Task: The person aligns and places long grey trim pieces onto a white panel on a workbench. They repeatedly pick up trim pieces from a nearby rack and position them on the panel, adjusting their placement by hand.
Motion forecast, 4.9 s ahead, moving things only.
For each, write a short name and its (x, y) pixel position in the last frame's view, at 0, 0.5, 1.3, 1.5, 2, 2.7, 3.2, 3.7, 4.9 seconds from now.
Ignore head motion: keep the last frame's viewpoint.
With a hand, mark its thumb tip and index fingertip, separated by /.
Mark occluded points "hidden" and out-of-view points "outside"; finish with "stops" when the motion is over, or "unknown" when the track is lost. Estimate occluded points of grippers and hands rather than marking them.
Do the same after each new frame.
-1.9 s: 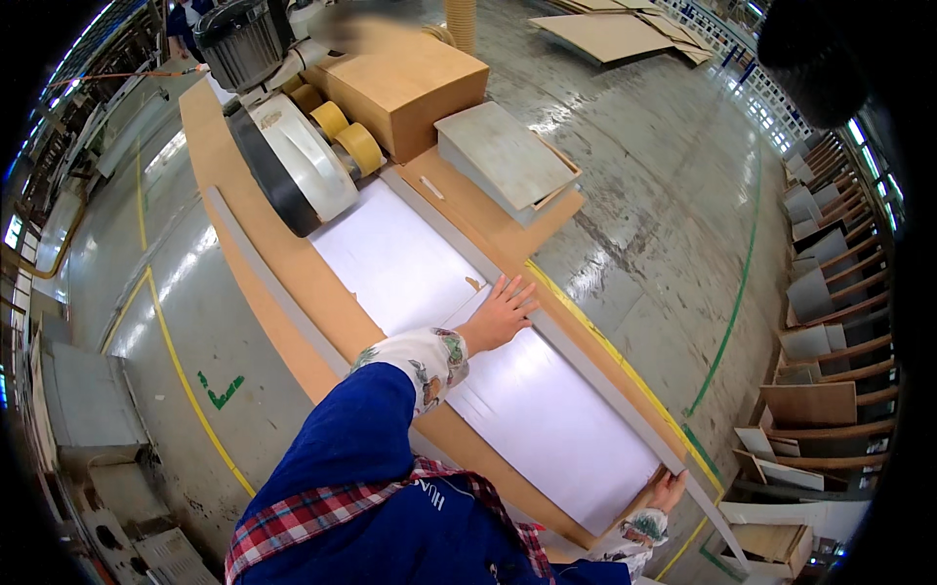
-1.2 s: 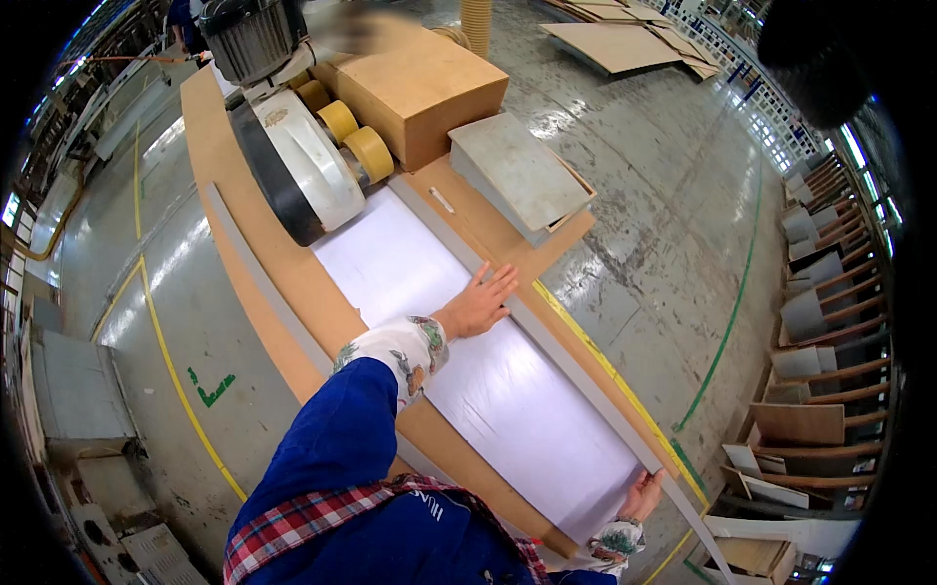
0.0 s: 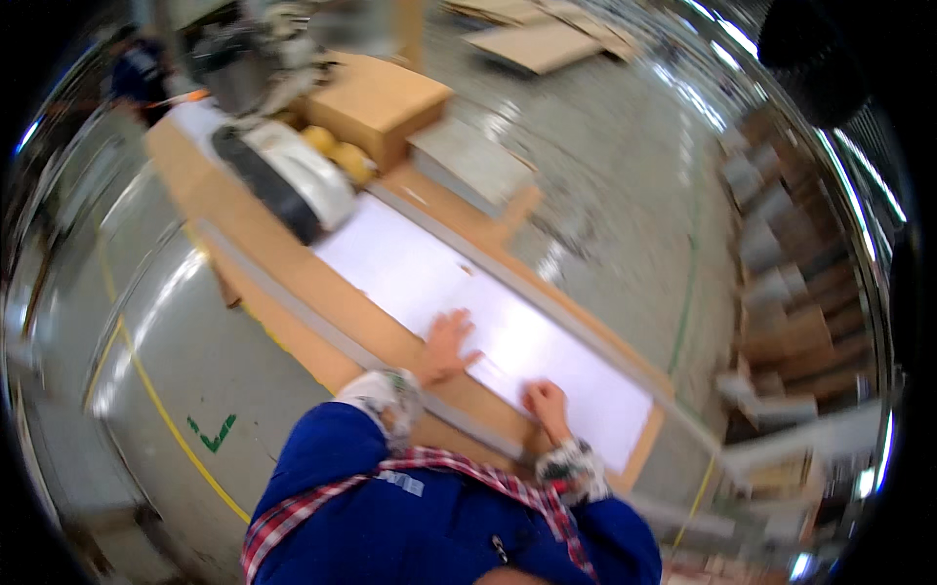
long grey trim strip: (461, 421) (464, 416) (466, 361) (475, 364) (460, 364) (442, 356) (436, 336) (442, 345) (443, 345)
left hand: (475, 352)/(467, 325) (420, 399)/(420, 367) (415, 366)/(420, 338) (438, 374)/(441, 348) (409, 361)/(397, 337) (369, 344)/(352, 323) (304, 309)/(281, 300) (304, 308)/(287, 298) (235, 33)/(246, 21)
right hand: (525, 385)/(525, 396) (480, 438)/(490, 419) (611, 450)/(619, 439) (624, 440)/(634, 439) (632, 429)/(652, 445) (629, 419)/(643, 428) (624, 417)/(638, 425) (618, 413)/(631, 419) (622, 419)/(629, 421)

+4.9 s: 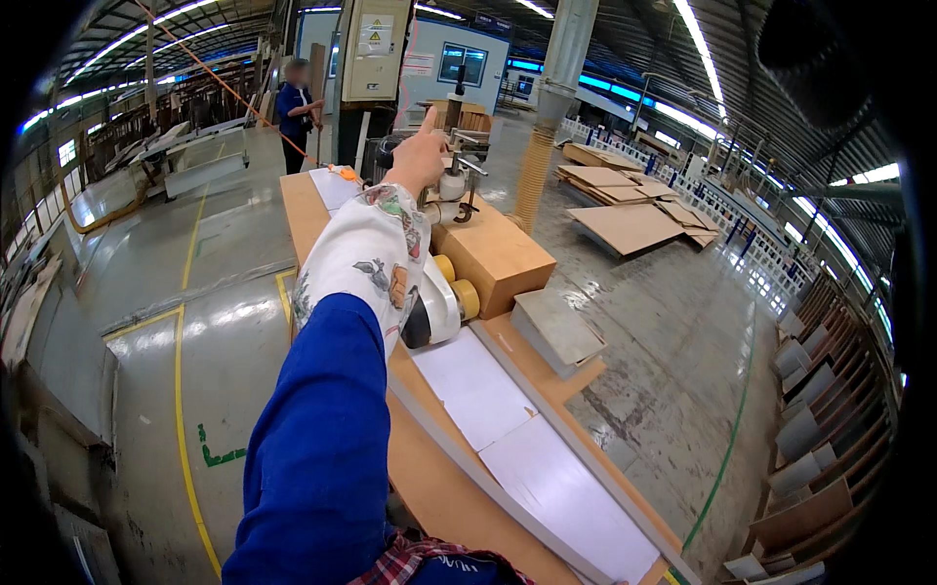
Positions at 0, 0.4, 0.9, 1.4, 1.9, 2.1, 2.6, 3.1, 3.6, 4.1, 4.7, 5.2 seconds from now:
long grey trim strip: (480, 477) (480, 481) (510, 515) (527, 509) (541, 501) (543, 510) (537, 505) (540, 483) (544, 492) (551, 505) (555, 512) (561, 519)
left hand: (430, 157)/(440, 152) (441, 184)/(446, 180) (477, 446)/(487, 425) (486, 477)/(497, 459) (509, 472)/(518, 459) (494, 466)/(506, 454) (489, 463)/(499, 440) (519, 470)/(518, 446) (514, 469)/(510, 444) (522, 477)/(524, 453) stops
right hand: (624, 572)/(630, 576) (626, 578)/(631, 581) outside outside outside outside outside outside outside outside outside outside

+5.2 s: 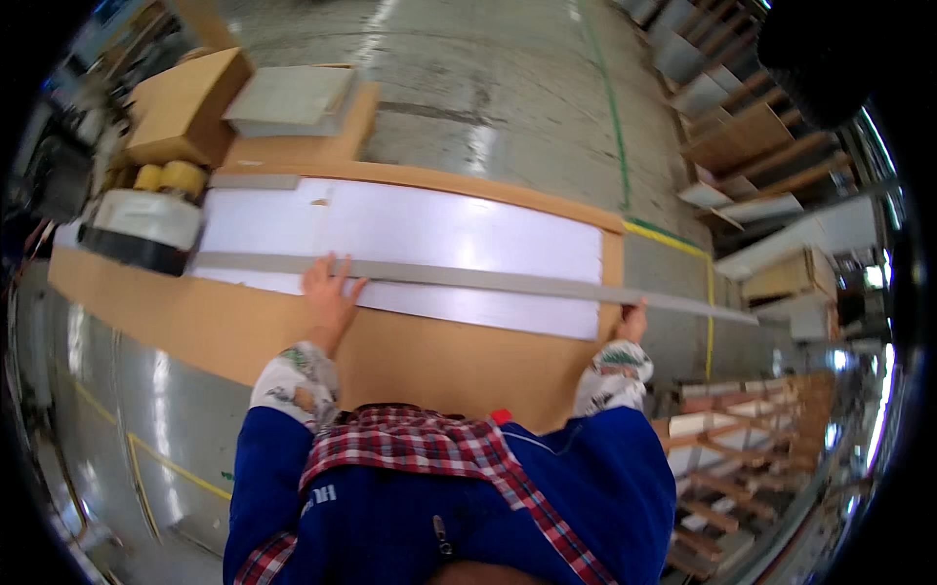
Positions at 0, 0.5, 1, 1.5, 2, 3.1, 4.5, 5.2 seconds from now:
long grey trim strip: (447, 276) (442, 264) (475, 247) (460, 235) (446, 232) (402, 198) (631, 233) (631, 233)
bundle of grey trim strips: hidden hidden hidden hidden hidden hidden (712, 486) (731, 472)
left hand: (357, 288)/(341, 265) (382, 282)/(369, 261) (403, 252)/(388, 229) (376, 232)/(339, 208) (377, 231)/(345, 206) (380, 221)/(359, 201) (613, 489)/(607, 480) (657, 476)/(646, 465)
right hand: (632, 294)/(621, 291) (641, 295)/(636, 293) (648, 285)/(644, 283) (628, 258)/(618, 256) (592, 254)/(585, 253) (484, 328)/(486, 336) (599, 519)/(599, 520) (646, 478)/(641, 479)

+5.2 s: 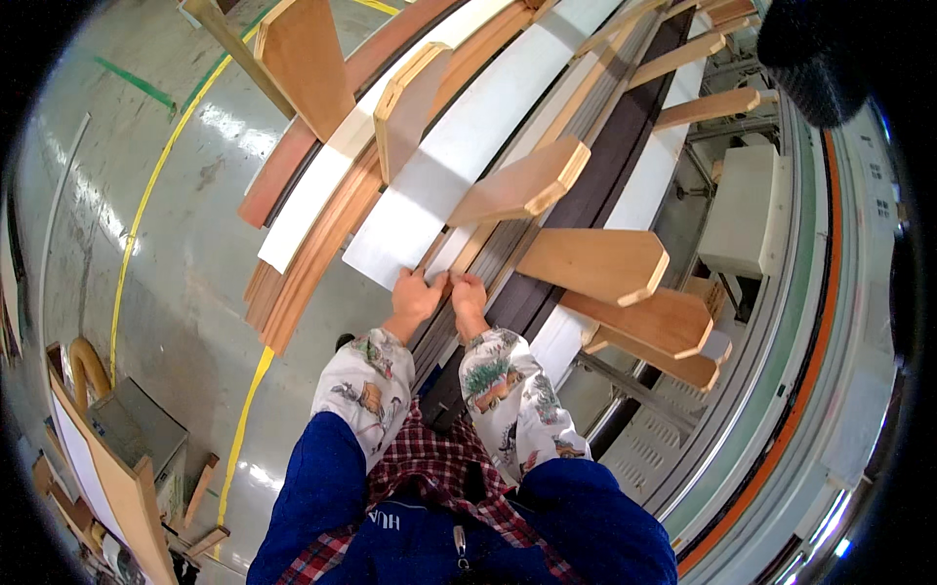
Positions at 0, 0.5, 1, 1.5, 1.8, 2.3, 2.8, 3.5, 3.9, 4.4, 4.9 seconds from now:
bundle of grey trim strips: (564, 132) (542, 125) (533, 123) (548, 127) (584, 162) (665, 218) (487, 494) outside outside hidden (108, 562)
left hand: (445, 274)/(421, 269) (459, 289)/(425, 280) (451, 294)/(428, 287) (462, 293)/(442, 280) (468, 307)/(443, 296) (416, 396)/(388, 365) (314, 561)/(300, 527) outside outside/(255, 579) (188, 583)/(170, 577) (176, 581)/(159, 576)
right hand: (456, 276)/(462, 276) (456, 271)/(458, 279) (450, 257)/(452, 270) (478, 282)/(481, 296) (439, 351)/(491, 310) (437, 397)/(448, 347) (422, 309)/(404, 309) (382, 470)/(349, 463) (335, 503)/(323, 497) (145, 548)/(135, 526) (106, 498)/(105, 489)

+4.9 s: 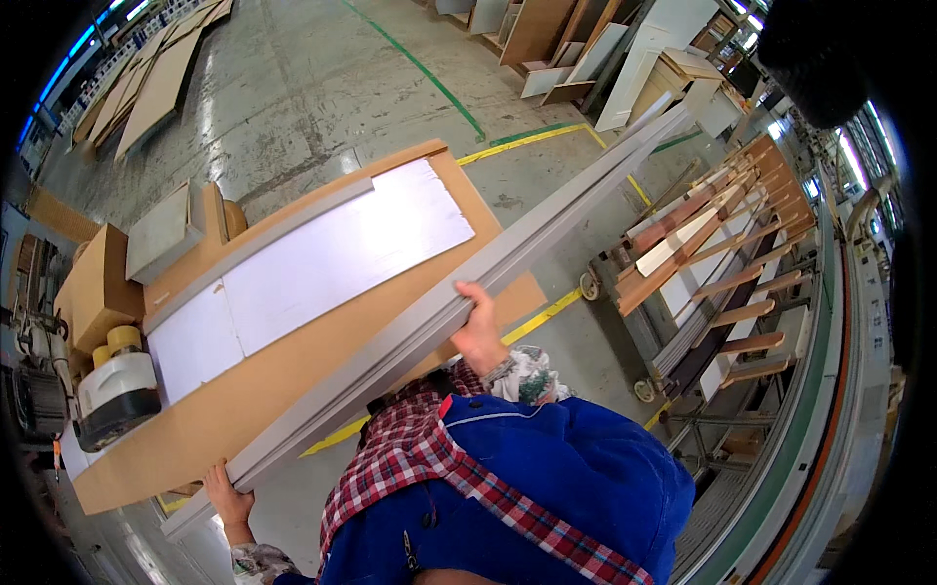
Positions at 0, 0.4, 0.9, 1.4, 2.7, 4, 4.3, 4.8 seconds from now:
bundle of grey trim strips: (432, 319) (366, 349) (364, 341) (251, 404) stops
long grey trim strip: hidden hidden (363, 319) (323, 328) (352, 265) (335, 218) (328, 218) (288, 233)
left hand: (242, 486)/(221, 459) (190, 466)/(174, 441) (212, 438)/(187, 406) (243, 390)/(224, 378) (306, 300)/(288, 292) (277, 243)/(249, 248) (271, 241)/(240, 251) (270, 237)/(238, 249)
right hand: (462, 284)/(450, 279) (371, 329)/(360, 327) (366, 349)/(377, 368) (427, 289)/(416, 271) (533, 166)/(528, 172) (514, 142)/(508, 144) (495, 146)/(489, 150) (435, 158)/(436, 162)

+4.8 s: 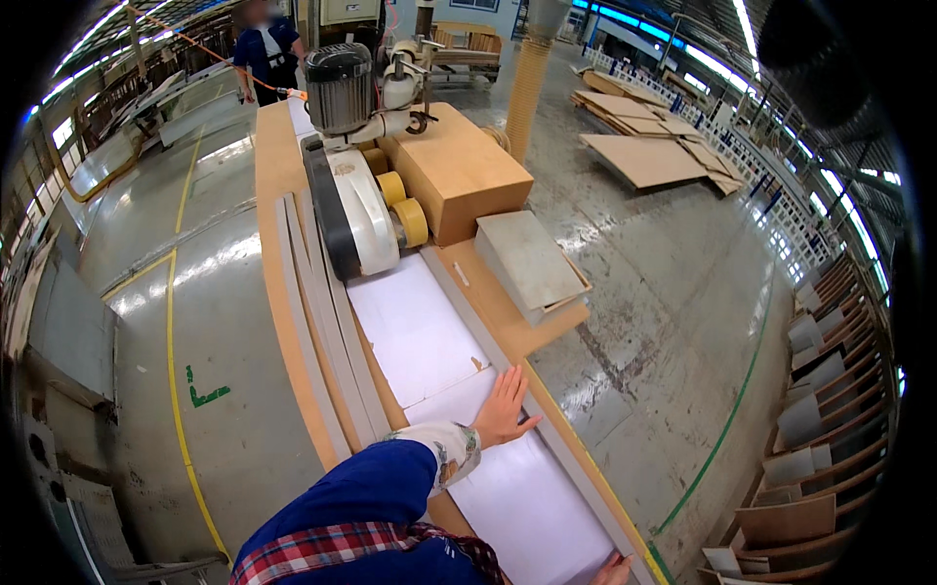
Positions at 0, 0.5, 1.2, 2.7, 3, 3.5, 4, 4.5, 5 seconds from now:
long grey trim strip: (545, 429) (538, 430) (546, 441) (506, 411) stops
long grey trim strip: (373, 405) (373, 405) (373, 405) (444, 465) (451, 470) (463, 472) (469, 487) (471, 472) (472, 470)
left hand: (539, 416)/(524, 377) (540, 416)/(533, 387) (525, 432)/(520, 404) (453, 445)/(468, 423) (451, 434)/(466, 409) (469, 465)/(487, 449) (458, 474)/(480, 462) (466, 485)/(496, 473) (470, 487)/(501, 475)
right hand: (628, 547)/(624, 544) (601, 535)/(615, 532) (506, 550)/(506, 552) outside outside outside/(567, 584) outside (580, 573)/outside (584, 570)/outside

